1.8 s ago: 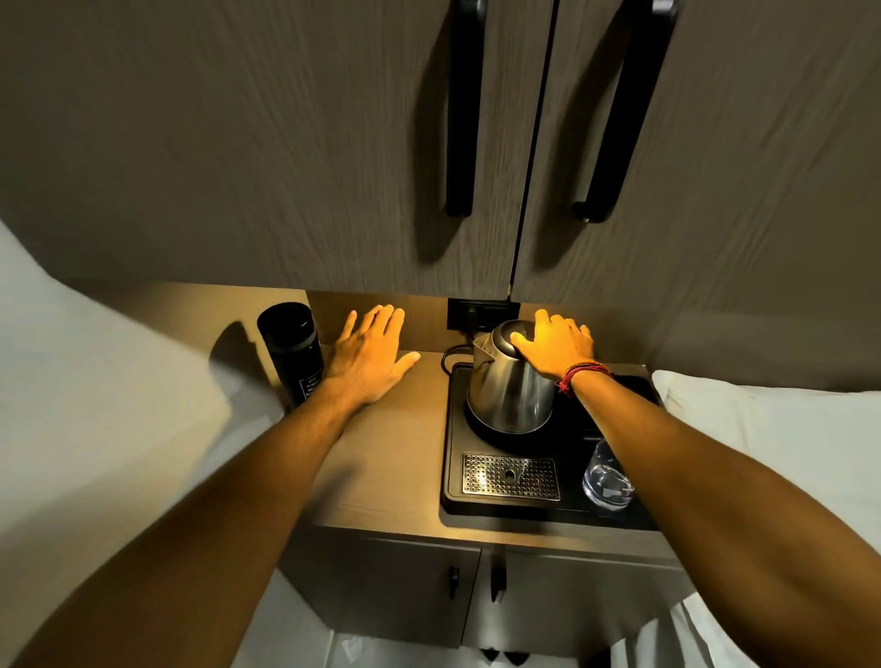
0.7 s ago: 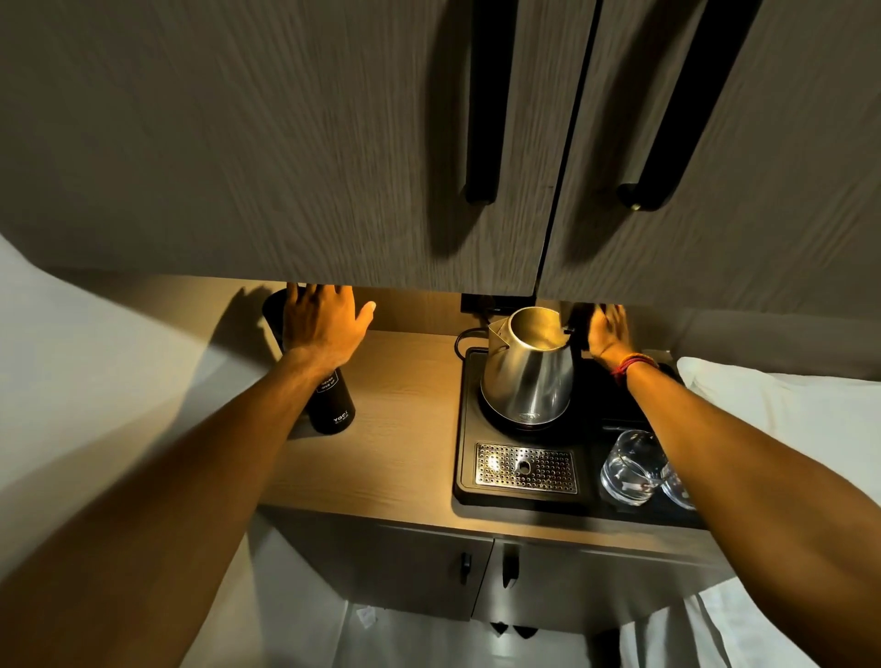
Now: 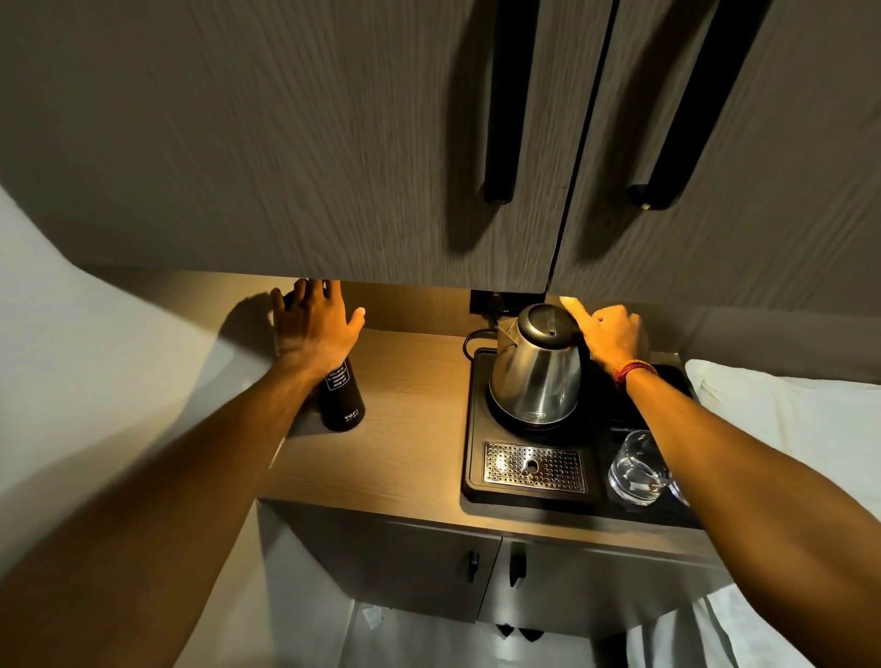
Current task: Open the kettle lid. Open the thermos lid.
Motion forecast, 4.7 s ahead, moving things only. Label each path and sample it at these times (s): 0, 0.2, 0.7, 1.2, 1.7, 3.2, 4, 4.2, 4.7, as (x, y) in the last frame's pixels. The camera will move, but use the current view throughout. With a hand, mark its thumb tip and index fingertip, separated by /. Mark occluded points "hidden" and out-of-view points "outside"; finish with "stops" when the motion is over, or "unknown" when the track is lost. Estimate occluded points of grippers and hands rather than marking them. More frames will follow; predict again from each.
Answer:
stainless steel electric kettle with hinged black lid: (535, 369) (535, 369) (536, 370) (536, 369) (471, 346) (394, 399) stops
round black thermos cap: hidden hidden hidden (318, 306) (314, 305) (312, 303) (312, 296) (308, 284) (321, 440)
left hand: (360, 314)/(331, 283) (359, 317)/(326, 284) (357, 319)/(324, 289) (349, 324)/(317, 288) (344, 323)/(312, 285) (333, 327)/(307, 274) (337, 318)/(312, 278) (344, 297)/(303, 250) (333, 465)/(324, 418)
right hand: (567, 297)/(589, 344) (536, 310)/(577, 340) (561, 304)/(589, 338) (604, 307)/(599, 336) (530, 310)/(528, 325) (428, 338)/(431, 338) (430, 347)/(430, 354) (432, 342)/(428, 370) (431, 340)/(432, 355)

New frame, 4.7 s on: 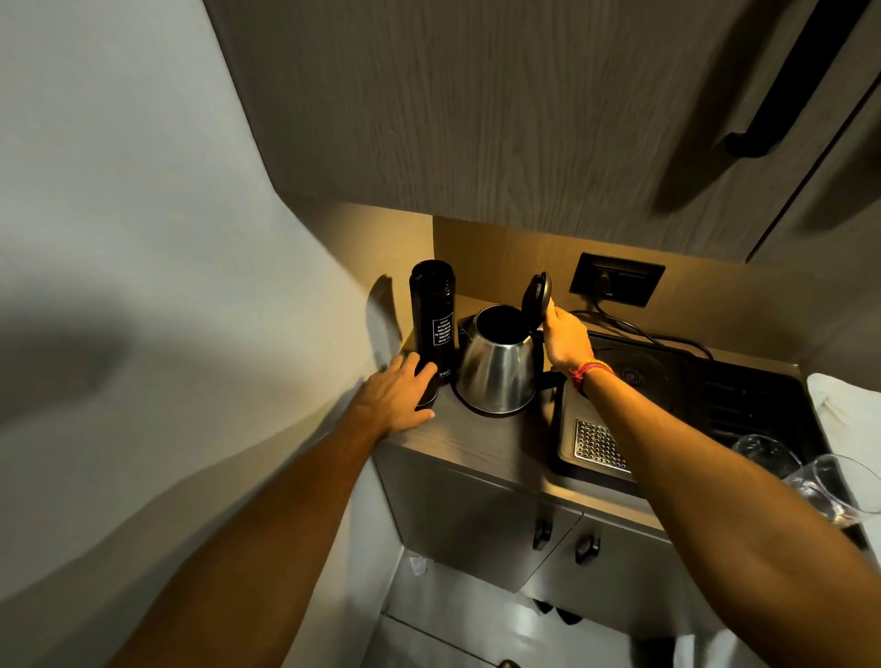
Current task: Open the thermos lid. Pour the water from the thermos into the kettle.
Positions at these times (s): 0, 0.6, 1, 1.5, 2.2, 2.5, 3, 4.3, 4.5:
black thermos with white lettering: (435, 328) (435, 328) (434, 327) (423, 313) (421, 351) (428, 352) (430, 354) (427, 363) (428, 363)
round black thermos cap: (424, 390) (421, 409) stops
left hand: (432, 415)/(427, 371) (452, 377)/(406, 344) (465, 311)/(422, 293) (451, 298)/(414, 279) (462, 336)/(441, 298) (475, 338)/(453, 301) (484, 341)/(460, 301) (479, 353)/(460, 311) (476, 353)/(459, 314)
right hand: (552, 309)/(543, 325) (554, 323)/(539, 333) (542, 325)/(549, 326) (544, 331)/(555, 310) (540, 301)/(544, 319) (539, 297)/(553, 327) (547, 296)/(563, 325) stops

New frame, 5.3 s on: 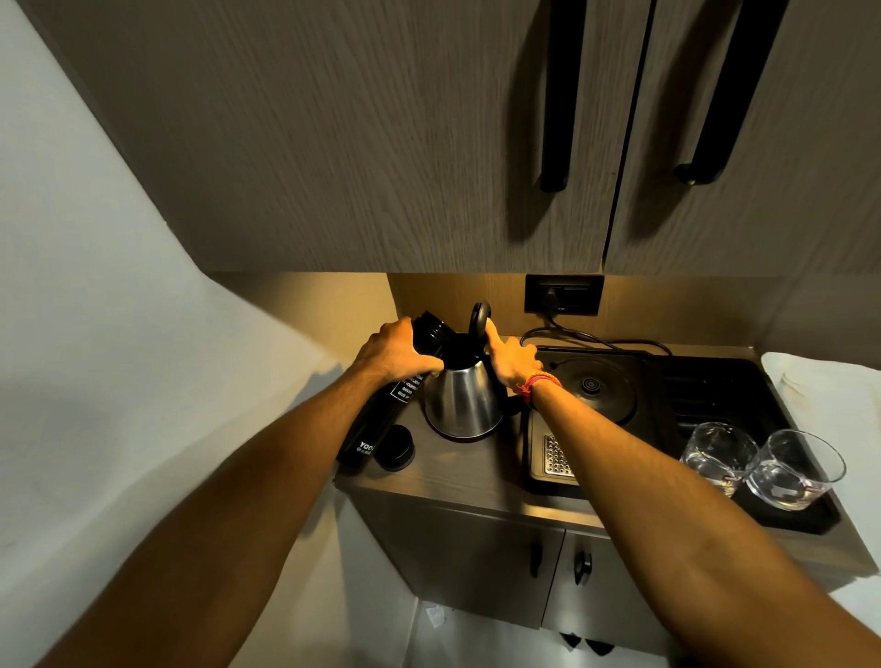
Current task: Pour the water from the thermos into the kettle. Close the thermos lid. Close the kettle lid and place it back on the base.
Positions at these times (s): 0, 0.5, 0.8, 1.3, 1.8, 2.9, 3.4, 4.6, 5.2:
black thermos with white lettering: (392, 390) (388, 361) (377, 355) (387, 370) stops
round black thermos cap: (394, 448) (394, 448) (394, 448) (394, 448) (394, 448) (375, 312) (373, 309) (369, 316) (369, 316)
left hand: (445, 368)/(420, 335) (412, 330)/(381, 308) (398, 325)/(362, 320) (408, 348)/(376, 340) (408, 391)/(373, 376) (392, 333)/(365, 292) (386, 323)/(370, 290) (429, 350)/(438, 322) (431, 386)/(438, 340)
right hand: (484, 321)/(509, 347) (482, 318)/(505, 342) (480, 325)/(498, 353) (502, 371)/(510, 377) (483, 353)/(496, 326) (488, 355)/(494, 321) (485, 355)/(494, 321) (469, 324)/(490, 345) (455, 333)/(491, 353)

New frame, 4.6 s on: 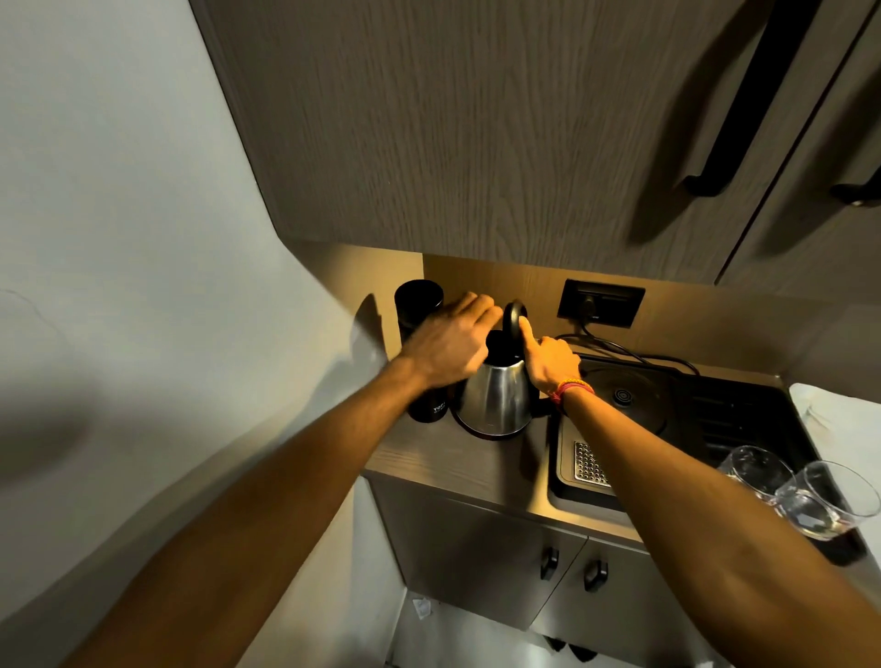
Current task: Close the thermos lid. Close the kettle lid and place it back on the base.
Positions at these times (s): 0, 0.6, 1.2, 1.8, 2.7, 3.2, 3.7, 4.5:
stainless steel electric kettle with hinged black lid: (494, 390) (496, 386) (498, 385) (525, 364) (649, 368) (654, 376) stops
left hand: (480, 344)/(491, 316) (471, 380)/(482, 334) (502, 387)/(479, 327) (547, 376)/(509, 309) (698, 368)/(625, 320) (696, 383)/(639, 324) (693, 387)/(637, 323) (672, 384)/(627, 314)
right hand: (519, 321)/(529, 345) (503, 330)/(531, 353) (520, 353)/(536, 362) (566, 347)/(574, 345) (697, 338)/(701, 332) (702, 347)/(704, 341) (699, 349)/(707, 338) (727, 356)/(735, 333)

